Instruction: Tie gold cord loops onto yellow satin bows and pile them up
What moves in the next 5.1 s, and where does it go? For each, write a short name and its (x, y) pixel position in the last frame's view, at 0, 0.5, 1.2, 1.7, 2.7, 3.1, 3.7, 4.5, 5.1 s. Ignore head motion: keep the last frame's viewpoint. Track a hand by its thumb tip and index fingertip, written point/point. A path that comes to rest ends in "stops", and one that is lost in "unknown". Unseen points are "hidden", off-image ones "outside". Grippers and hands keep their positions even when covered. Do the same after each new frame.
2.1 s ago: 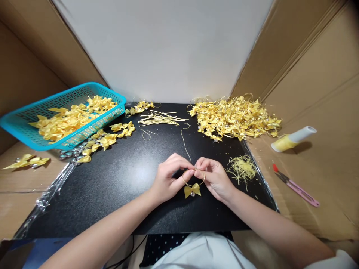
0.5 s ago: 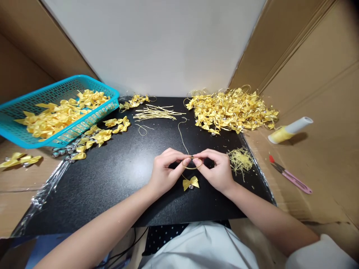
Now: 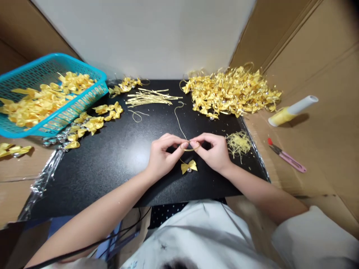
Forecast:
yellow satin bow with bell: (189, 167) (189, 167) (191, 162) (191, 140) (193, 143) (192, 148) (190, 144) (189, 151) (190, 150)
gold cord loop: (189, 147) (193, 142) (203, 157) (206, 137) (204, 135) (203, 138) (204, 136) (195, 157) (198, 153)
left hand: (188, 146)/(188, 147) (182, 168)/(176, 163) (190, 162)/(184, 164) (188, 146)/(182, 152) (179, 137)/(173, 145) (176, 133)/(175, 121) (189, 145)/(187, 145) (192, 148)/(188, 152) (194, 155)/(191, 150)
right hand: (192, 143)/(190, 147) (196, 141)/(196, 143) (192, 160)/(196, 161) (197, 137)/(199, 138) (198, 138)/(202, 140) (198, 143)/(201, 143) (197, 142)/(200, 141) (193, 151)/(194, 155) (194, 149)/(195, 153)

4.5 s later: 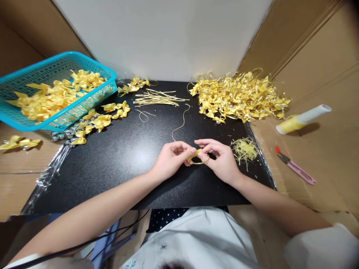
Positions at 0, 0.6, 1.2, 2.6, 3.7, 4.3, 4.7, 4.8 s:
yellow satin bow with bell: (195, 154) (197, 153) (195, 153) (193, 152) (194, 150) (177, 132) (149, 112) (146, 110)
gold cord loop: (201, 160) (204, 157) (203, 158) (200, 150) hidden hidden hidden hidden
needle with yellow thread: (182, 124) (182, 124) (182, 124) (182, 124) (182, 125) (192, 143) (186, 129) (187, 124)
left hand: (199, 151)/(194, 155) (201, 158)/(197, 152) (201, 159)/(198, 157) (195, 155)/(188, 154) (192, 155)/(190, 158) (179, 133)/(166, 132) (153, 113)/(145, 111) (150, 111)/(143, 108)
right hand: (199, 154)/(200, 158) (200, 152)/(202, 156) (198, 154)/(201, 158) (198, 155)/(198, 157) (197, 151)/(198, 154) (210, 163)/(215, 166) (229, 139)/(226, 150) (242, 131)/(238, 142)

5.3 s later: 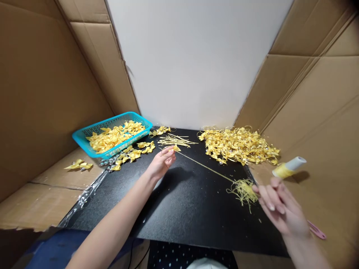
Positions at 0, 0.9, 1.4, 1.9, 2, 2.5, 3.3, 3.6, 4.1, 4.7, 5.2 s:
yellow satin bow with bell: (176, 149) (190, 217) (190, 202) (199, 203) (199, 197) (209, 207) (212, 209) (208, 190) (203, 175) stops
gold cord loop: hidden (176, 220) (184, 204) (196, 209) (197, 201) (204, 200) (206, 202) (201, 187) (196, 172) (198, 177) (198, 177)
needle with yellow thread: (213, 171) (223, 190) (224, 173) (214, 166) (212, 161) (214, 163) (206, 168) (210, 163) (221, 185) (211, 179) (211, 180)
left hand: (176, 152)/(173, 148) (187, 222)/(187, 220) (193, 207)/(193, 206) (200, 204)/(201, 208) (201, 200)/(202, 197) (211, 215)/(216, 209) (213, 213)/(212, 209) (210, 194)/(209, 190) (204, 178)/(196, 171) (204, 178)/(204, 174) (205, 179)/(204, 177)
right hand: (273, 183)/(271, 187) (249, 153)/(258, 157) (258, 126)/(264, 131) (227, 109)/(233, 114) (229, 100)/(232, 107) (219, 100)/(221, 106) (203, 127)/(206, 129) (226, 125)/(229, 130) (249, 163)/(250, 172) (213, 182)/(215, 190) (212, 183)/(213, 191)

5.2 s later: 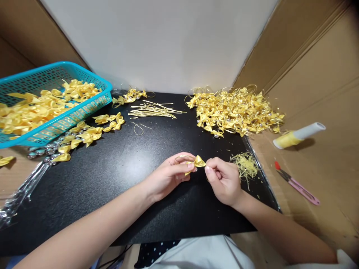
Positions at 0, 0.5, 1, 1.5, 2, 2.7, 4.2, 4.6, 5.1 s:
yellow satin bow with bell: (196, 163) (197, 168) (198, 173) (197, 170) (189, 159) (186, 156) (187, 154) (193, 158) (194, 160)
gold cord loop: (187, 164) (183, 165) (184, 168) (183, 166) (180, 163) (180, 157) hidden (189, 150) (190, 149)
needle with yellow thread: (205, 167) (204, 167) (205, 166) (206, 165) (207, 164) (216, 153) hidden (205, 174) (200, 175)
left hand: (197, 166)/(195, 162) (197, 172)/(191, 168) (197, 177)/(190, 174) (197, 175)/(190, 171) (195, 162)/(185, 160) (191, 158)/(180, 158) (190, 158)/(185, 157) (195, 165)/(192, 157) (193, 163)/(192, 160)
right hand: (207, 168)/(209, 179) (206, 172)/(213, 181) (206, 175)/(215, 183) (201, 174)/(206, 182) (198, 169)/(197, 167) (253, 144)/(246, 149) unknown

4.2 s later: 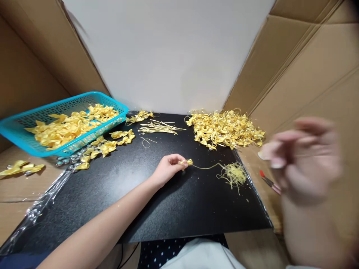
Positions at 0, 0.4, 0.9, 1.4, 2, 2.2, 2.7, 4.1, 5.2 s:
yellow satin bow with bell: (187, 163) (192, 165) (193, 167) stops
gold cord loop: hidden (189, 159) (189, 159) (191, 161) (187, 166) (186, 167) (184, 170) (186, 164) (187, 164)
left hand: (190, 166)/(186, 165) (193, 171)/(191, 165) (192, 170)/(191, 167) (195, 171)/(191, 167) (194, 172)/(190, 172) (193, 171)/(191, 171) (194, 171)/(192, 172) (194, 168)/(192, 167) (195, 169)/(192, 169)

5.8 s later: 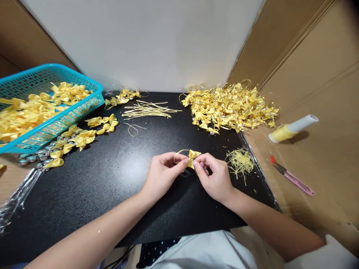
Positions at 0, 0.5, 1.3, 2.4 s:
needle with yellow thread: (197, 171) (196, 171) (199, 178) (195, 175)

